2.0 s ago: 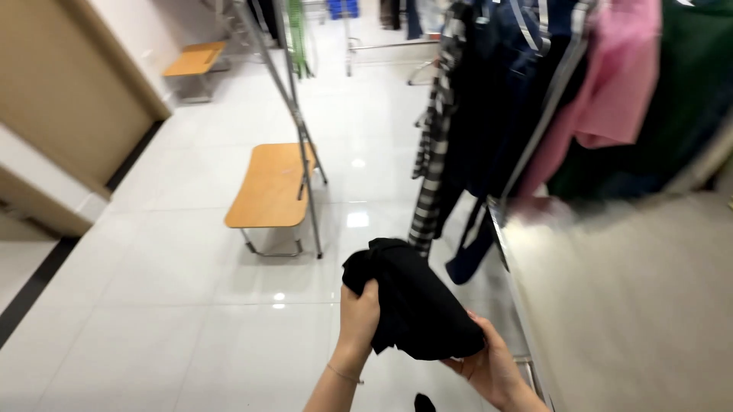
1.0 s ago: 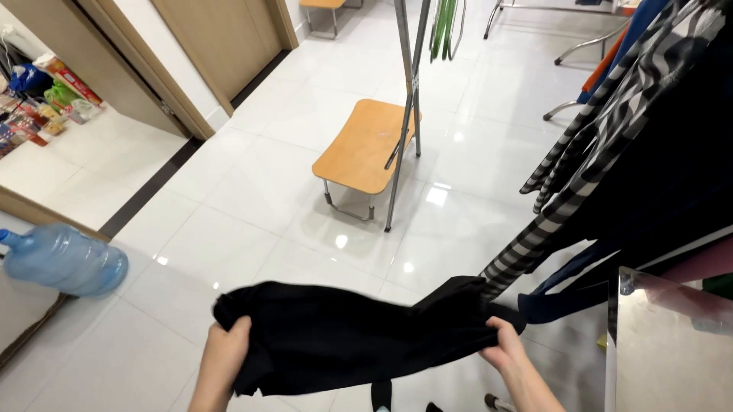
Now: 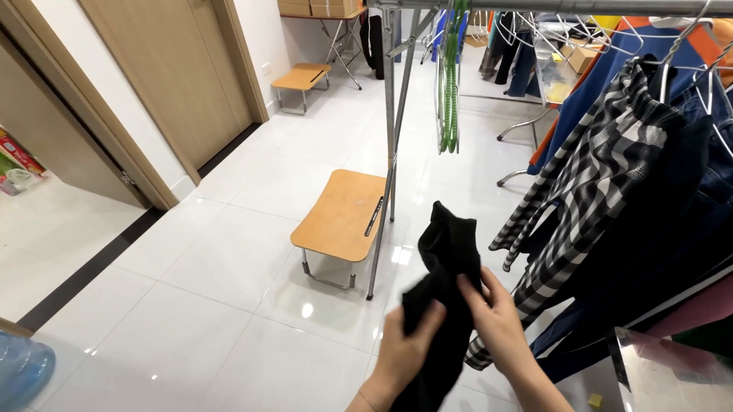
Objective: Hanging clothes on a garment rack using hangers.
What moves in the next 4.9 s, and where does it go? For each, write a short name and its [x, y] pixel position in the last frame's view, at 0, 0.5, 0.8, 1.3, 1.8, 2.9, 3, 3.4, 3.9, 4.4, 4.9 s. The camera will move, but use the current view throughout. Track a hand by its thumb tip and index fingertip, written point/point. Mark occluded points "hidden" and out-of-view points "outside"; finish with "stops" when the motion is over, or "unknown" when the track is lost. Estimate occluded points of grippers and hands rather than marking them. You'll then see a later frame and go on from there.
black long-sleeved top: [444, 303] [417, 290] [435, 288] [427, 252] [378, 218] [390, 308] [386, 288] [393, 262] [373, 299] [307, 295] [372, 275]
silver wire hanger: [458, 97] [458, 97] [458, 97] [458, 97] [450, 99] [473, 210] [476, 225] [490, 291] [484, 278] [362, 219] [441, 225]
left hand: [436, 304]/[440, 299] [302, 335]/[329, 313] [357, 301]/[361, 313] [382, 197]/[388, 193] [369, 174]/[378, 171] [394, 244]/[402, 239] [411, 265]/[425, 254] [430, 212]/[415, 183] [446, 249]/[415, 236] [314, 207]/[283, 205] [382, 216]/[362, 214]
right hand: [462, 278]/[456, 267] [494, 237]/[490, 227] [488, 232]/[477, 227] [503, 135]/[496, 114] [448, 83]/[447, 99] unknown

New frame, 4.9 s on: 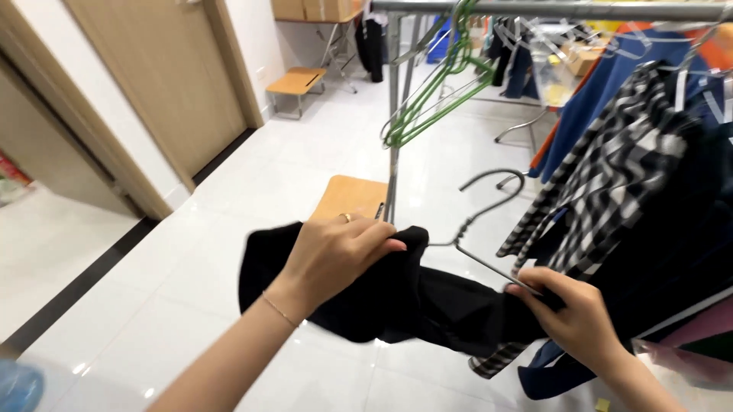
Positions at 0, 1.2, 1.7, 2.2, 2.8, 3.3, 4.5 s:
black long-sleeved top: [384, 298] [572, 167] [559, 196] stops
silver wire hanger: [460, 250] [646, 78] [648, 84] [648, 84] hidden hidden hidden
left hand: [398, 240]/[375, 238] [578, 160]/[592, 161] [562, 189]/[584, 191] [702, 375]/outside unknown
right hand: [515, 294]/[523, 290] [617, 128]/[613, 127] [708, 239]/[717, 214] outside unknown

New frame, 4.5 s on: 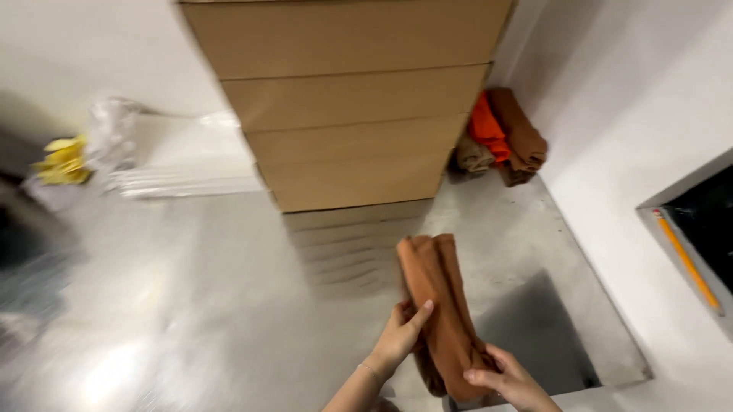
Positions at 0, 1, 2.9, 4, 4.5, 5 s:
rust-brown T-shirt: [444, 320] outside hidden hidden hidden hidden
left hand: [428, 301]/[409, 305] outside outside unknown
right hand: [463, 369]/[461, 345] outside unknown

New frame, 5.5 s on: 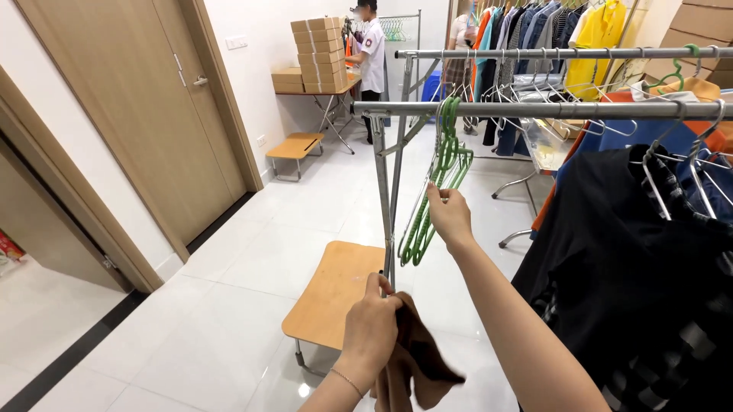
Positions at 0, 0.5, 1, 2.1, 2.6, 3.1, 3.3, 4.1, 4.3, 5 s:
rust-brown T-shirt: [410, 355] [395, 370] [398, 367] [361, 394] [357, 349] [361, 371] [442, 406] [608, 330] [586, 275] [516, 365]
green plastic hanger: [441, 195] [500, 263] hidden outside [375, 337] [363, 346] [460, 381] [599, 186] [589, 144] [588, 159]
left hand: [381, 312]/[391, 320] [370, 299]/[385, 297] [383, 307]/[392, 306] [345, 317]/[330, 312] [307, 272]/[300, 269] [296, 313]/[299, 312] [338, 307]/[340, 309] [482, 305]/[485, 297] [480, 301]/[481, 297] [511, 371]/[520, 368]
right hand: [434, 184]/[437, 195] [498, 274]/[510, 243] unknown

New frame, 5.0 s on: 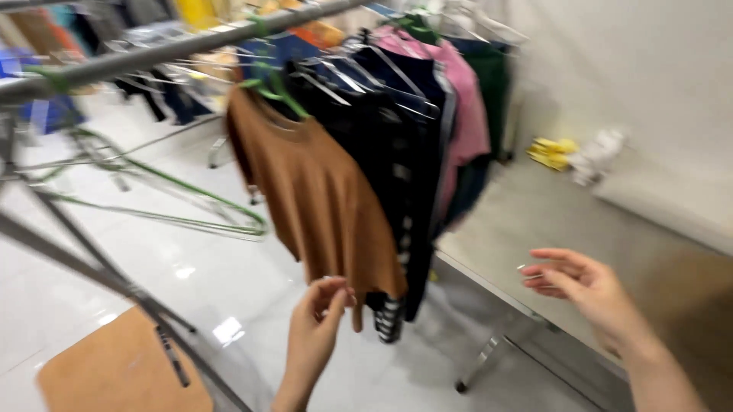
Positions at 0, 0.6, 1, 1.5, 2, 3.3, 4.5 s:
left hand: [345, 293]/[347, 284] [601, 310]/[597, 302] outside outside outside outside outside
right hand: [544, 271]/[530, 256] outside outside outside outside unknown

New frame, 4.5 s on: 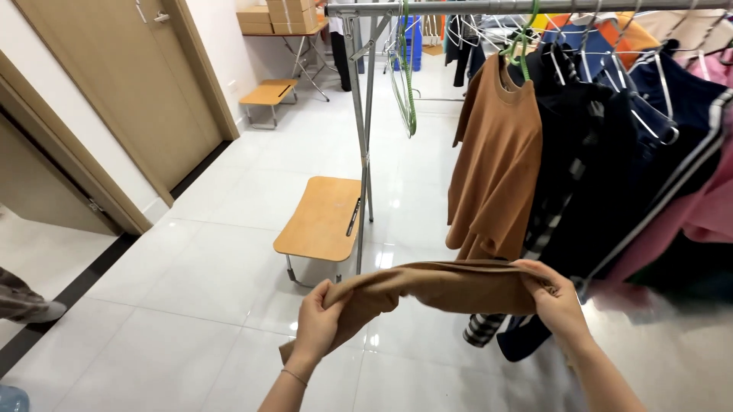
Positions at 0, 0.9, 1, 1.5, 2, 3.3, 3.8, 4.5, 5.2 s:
tan shirt: [429, 288] [401, 246] [407, 264] [396, 253] [376, 216] [350, 161] [332, 187] [340, 178] [355, 220]
green plastic hanger: [405, 74] [405, 74] [405, 74] [405, 74] [405, 74] [413, 84] [450, 143] [397, 185] [412, 181]
left hand: [348, 292]/[326, 309] [385, 297]/[390, 310] [381, 277]/[383, 285] [371, 237]/[369, 236] [367, 227]/[365, 208] [355, 134]/[366, 121] [325, 146]/[343, 134] [384, 195]/[389, 174] [347, 165]/[333, 166]
right hand: [525, 275]/[512, 266] [412, 180]/[414, 171] [424, 218]/[433, 200] [417, 268]/[419, 260] [367, 190]/[373, 202] [423, 94]/[421, 104] [472, 183]/[477, 173] [415, 243]/[411, 226] [425, 278]/[424, 261]

